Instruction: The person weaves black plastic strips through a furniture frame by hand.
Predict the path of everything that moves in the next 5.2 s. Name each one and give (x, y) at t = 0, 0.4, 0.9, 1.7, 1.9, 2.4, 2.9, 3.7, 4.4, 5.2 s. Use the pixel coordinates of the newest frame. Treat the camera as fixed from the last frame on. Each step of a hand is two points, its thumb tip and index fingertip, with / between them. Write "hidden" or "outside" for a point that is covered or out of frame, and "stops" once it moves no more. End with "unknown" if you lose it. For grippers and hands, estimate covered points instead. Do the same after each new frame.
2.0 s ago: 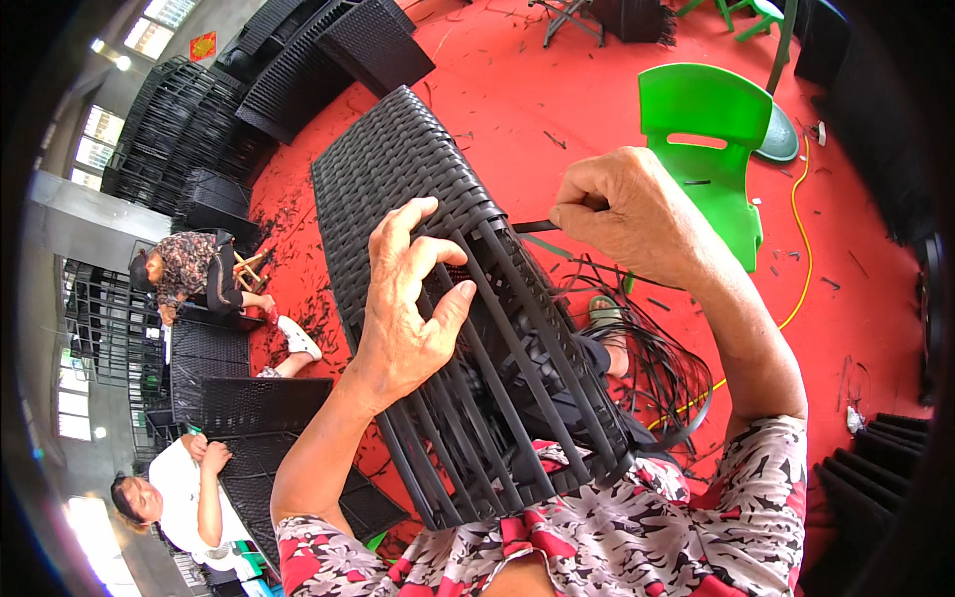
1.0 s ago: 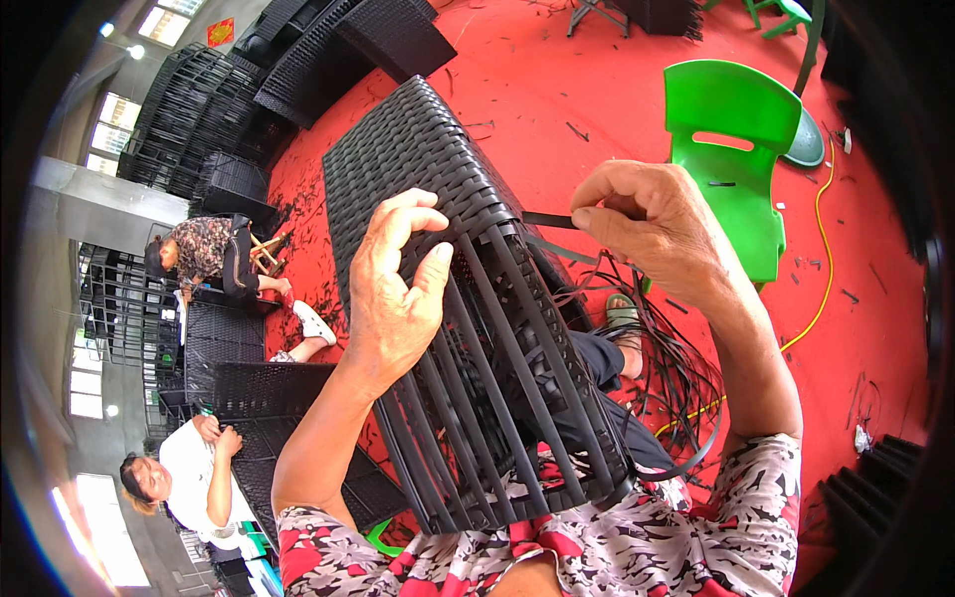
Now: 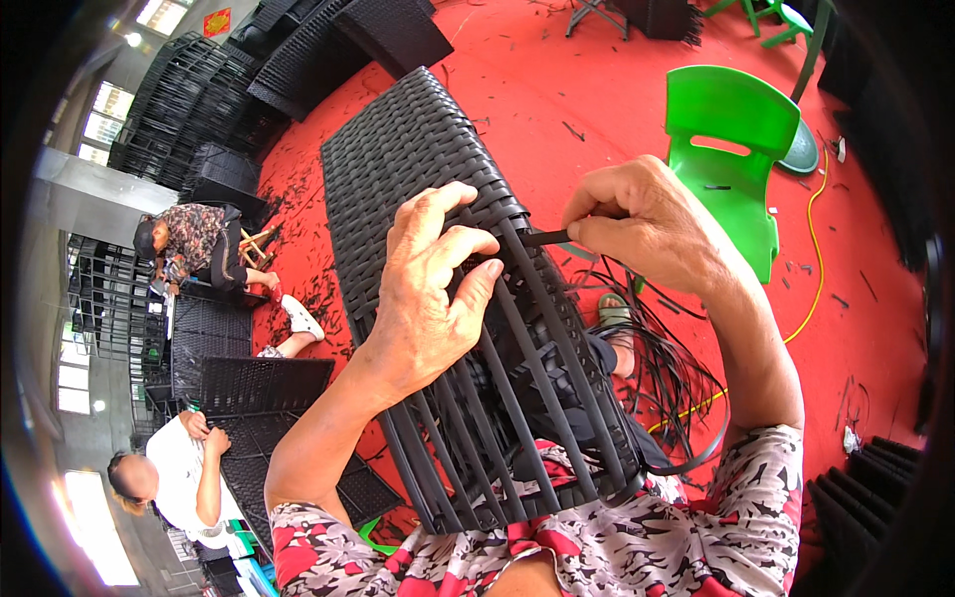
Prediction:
black half-woven furniture frame: (470, 298) (471, 302) (465, 308) (459, 318) (469, 312) (453, 327) (469, 316) (423, 321) (408, 338) (389, 376)
black plastic weaving strip: (548, 237) (538, 236) (481, 255) (438, 282) (442, 309) (378, 301) (409, 322) (460, 283) (400, 312) (340, 338)
left hand: (492, 264)/(487, 248) (503, 247)/(490, 244) (449, 296)/(443, 283) (420, 323)/(412, 310) (439, 324)/(437, 310) (372, 318)/(368, 314) (407, 331)/(405, 317) (413, 304)/(422, 309) (406, 310)/(410, 333) (321, 337)/(327, 343)
right hand: (584, 232)/(581, 227) (559, 236)/(552, 219) (502, 252)/(499, 238) (453, 279)/(459, 273) (454, 308)/(456, 303) (401, 308)/(410, 303) (417, 310)/(425, 303) (382, 271)/(376, 244) (391, 306)/(396, 294) (354, 344)/(362, 332)

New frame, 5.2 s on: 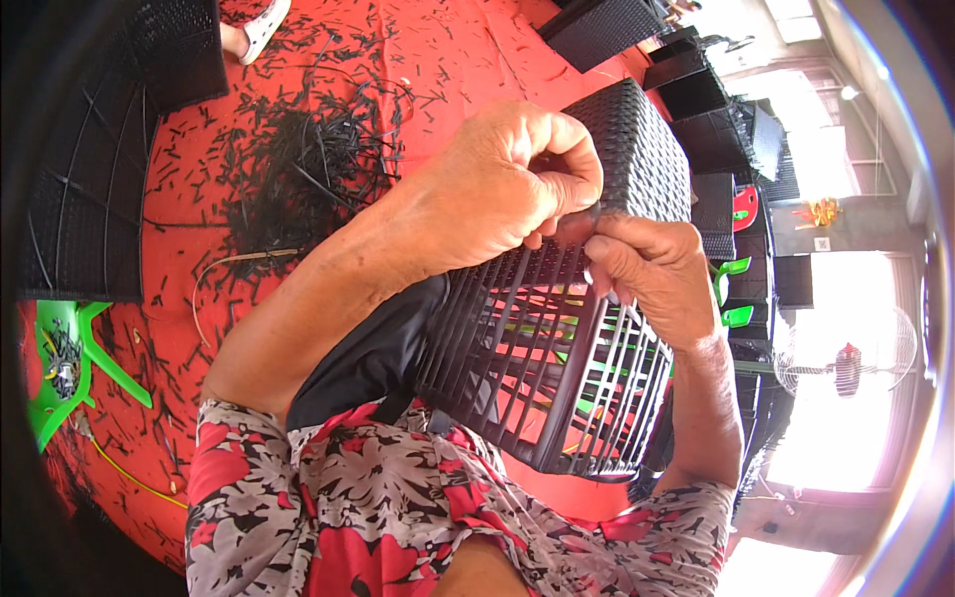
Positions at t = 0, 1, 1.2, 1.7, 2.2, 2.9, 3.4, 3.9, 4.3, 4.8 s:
black half-woven furniture frame: (560, 291) (548, 288) (552, 278) (563, 280) (563, 281) (544, 269) (577, 287) (586, 285) (580, 282) (571, 274)
black plastic weaving strip: (591, 221) (555, 263) (513, 246) (510, 282) (554, 293) (525, 298) (563, 315) (578, 294) (582, 280) (586, 280)
left hand: (588, 195)/(585, 207) (547, 284)/(554, 271) (437, 225)/(436, 223) (441, 231)/(446, 227) (396, 206)/(390, 205) (291, 218)/(299, 207) (467, 275)/(485, 267) (463, 234)/(458, 234) (448, 201)/(437, 205) (432, 173)/(426, 175)
right hand: (594, 244)/(583, 233) (576, 238)/(579, 216) (641, 255)/(640, 231) (700, 363)/(698, 352) (643, 384)/(626, 381) (640, 357)/(654, 333) (642, 364)/(650, 352) (663, 328)/(663, 326) (677, 314)/(670, 301) (665, 318)/(657, 302)

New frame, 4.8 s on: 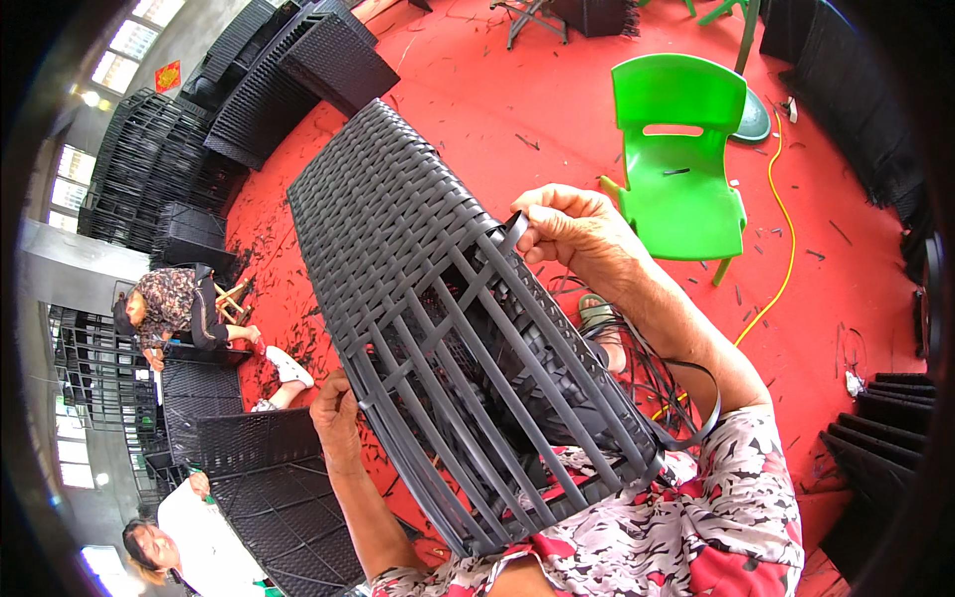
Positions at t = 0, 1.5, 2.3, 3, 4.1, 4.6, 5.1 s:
black half-woven furniture frame: (452, 313) (460, 330) (458, 329) (462, 313) (479, 297) (456, 312) (459, 318)
black plastic weaving strip: (470, 291) (490, 235) (470, 246) (432, 323) (455, 280) (492, 233) (488, 223)
left hand: (356, 385)/(358, 389) (462, 258)/(457, 257) (443, 253)/(440, 249) (405, 368)/(405, 360) (400, 337)/(401, 335) (451, 268)/(442, 238) (467, 261)/(464, 218)
right hand: (537, 207)/(517, 209) (511, 213)/(510, 229) (490, 228)/(518, 241) (534, 197)/(567, 198) (543, 201)/(560, 186) (539, 193)/(533, 227) (509, 215)/(512, 243)

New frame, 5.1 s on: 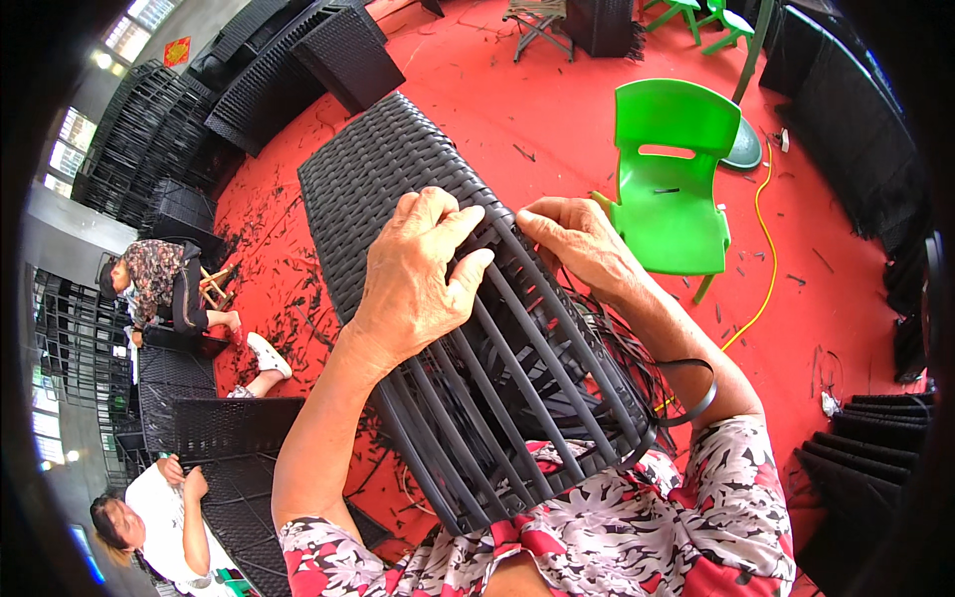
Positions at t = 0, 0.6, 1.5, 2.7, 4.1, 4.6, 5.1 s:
black half-woven furniture frame: (463, 310) (468, 307) (470, 316) (485, 289) (486, 288) (470, 291) (475, 293)
black plastic weaving strip: (500, 219) (508, 222) (510, 240) (454, 246) (452, 251) (435, 256) (441, 253)
left hand: (477, 254)/(478, 211) (481, 239)/(489, 217) (475, 245)/(509, 209) (421, 267)/(442, 230) (446, 274)/(436, 237) (423, 275)/(421, 240) (420, 271)/(426, 236)
right hand: (521, 214)/(519, 243) (523, 223)/(517, 236) (517, 263)/(512, 230) (479, 230)/(472, 256) (475, 231)/(444, 258) (469, 269)/(432, 260) (483, 321)/(446, 264)

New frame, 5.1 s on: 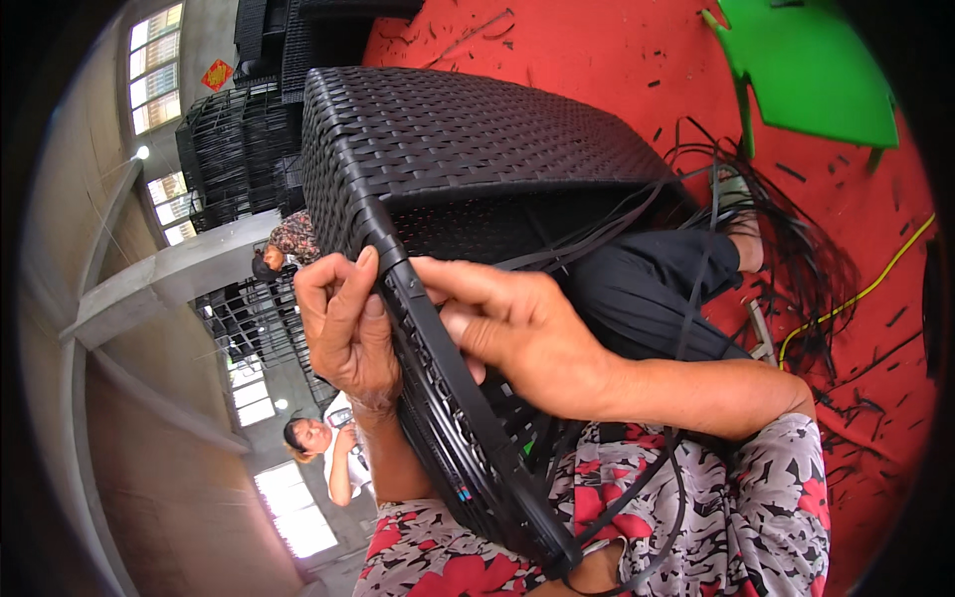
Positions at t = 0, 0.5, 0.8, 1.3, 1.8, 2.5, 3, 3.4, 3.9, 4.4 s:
black half-woven furniture frame: (455, 284) (443, 308) (462, 298) (463, 285) (470, 287) (474, 267) (474, 259) (475, 261) (481, 265) (474, 274)
black plastic weaving strip: (391, 260) (421, 206) (412, 225) (412, 272) (387, 285) (450, 181) (461, 167) (469, 168) (445, 165) (425, 250)
left hand: (380, 286)/(367, 248) (409, 248)/(396, 217) (391, 236)/(383, 213) (412, 323)/(383, 299) (406, 286)/(388, 277) (394, 296)/(383, 282) (395, 296)/(383, 282) (397, 295)/(385, 281) (396, 291)/(368, 267) (401, 308)/(375, 275)
right hand: (460, 327)/(404, 267) (435, 183)/(428, 227) (454, 166)/(442, 201) (445, 182)/(436, 95) (448, 189)/(402, 174) (470, 195)/(456, 195) (481, 179)/(488, 182) (481, 171)/(474, 174) (464, 138)/(470, 141) (438, 144)/(421, 46)

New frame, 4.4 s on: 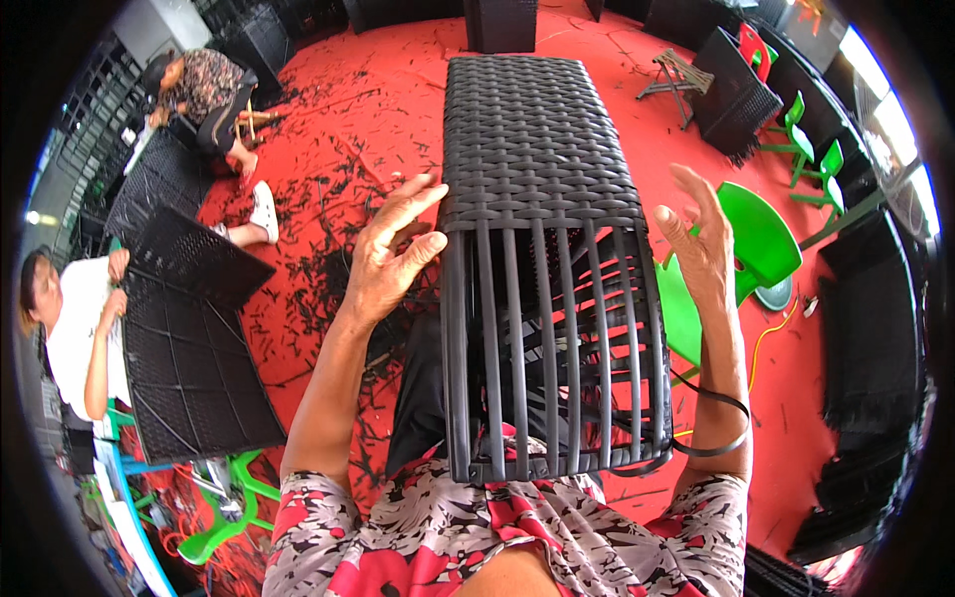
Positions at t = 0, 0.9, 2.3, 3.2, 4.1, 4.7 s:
black half-woven furniture frame: (545, 266) (547, 266) (519, 260) stops
black plastic weaving strip: (545, 224) (515, 234) (611, 225) (758, 302) (764, 241) (653, 161)
left hand: (444, 231)/(440, 186) (447, 250)/(469, 205) (527, 240)/(544, 206) (770, 319)/(743, 307) (667, 76)/(679, 94) (654, 121)/(686, 164)
right hand: (646, 211)/(667, 175) (527, 241)/(515, 188) (612, 229)/(603, 238) (804, 341)/(764, 306) (797, 353)/(806, 315) (796, 305)/(802, 263)

